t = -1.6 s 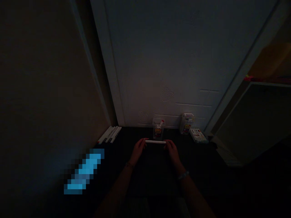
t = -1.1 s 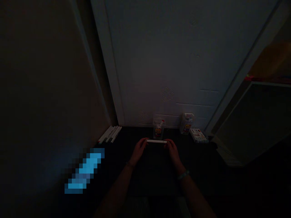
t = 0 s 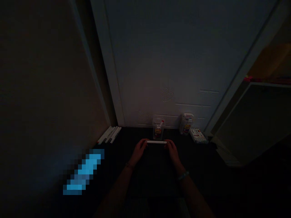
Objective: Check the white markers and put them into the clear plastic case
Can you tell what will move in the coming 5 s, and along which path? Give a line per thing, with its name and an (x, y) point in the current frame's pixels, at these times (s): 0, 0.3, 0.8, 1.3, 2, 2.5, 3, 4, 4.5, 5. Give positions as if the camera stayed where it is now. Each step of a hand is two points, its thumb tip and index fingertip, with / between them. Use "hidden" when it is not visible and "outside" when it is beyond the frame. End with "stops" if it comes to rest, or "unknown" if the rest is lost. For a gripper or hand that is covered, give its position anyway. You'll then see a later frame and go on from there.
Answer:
left hand: (148, 141)/(149, 140) (147, 142)/(148, 142) (147, 141)/(147, 143) (146, 141)/(148, 142) (146, 140)/(146, 146) (147, 141)/(148, 141) stops

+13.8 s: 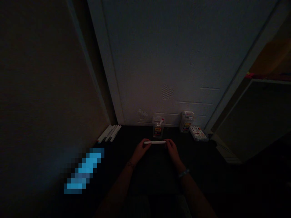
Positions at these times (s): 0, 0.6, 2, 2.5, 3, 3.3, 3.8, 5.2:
white marker: (155, 142) (155, 142) (156, 141) (156, 141) (150, 143) (162, 149) stops
left hand: (151, 144)/(151, 142) (151, 144)/(151, 142) (148, 140)/(150, 140) (147, 140)/(149, 139) (145, 139)/(147, 138) (161, 149)/(162, 147) stops
right hand: (167, 140)/(164, 141) (167, 140)/(164, 141) (168, 140)/(166, 140) (168, 140)/(165, 140) (157, 150)/(155, 146) (157, 152)/(155, 147) (158, 151)/(157, 146) (158, 150)/(154, 147)

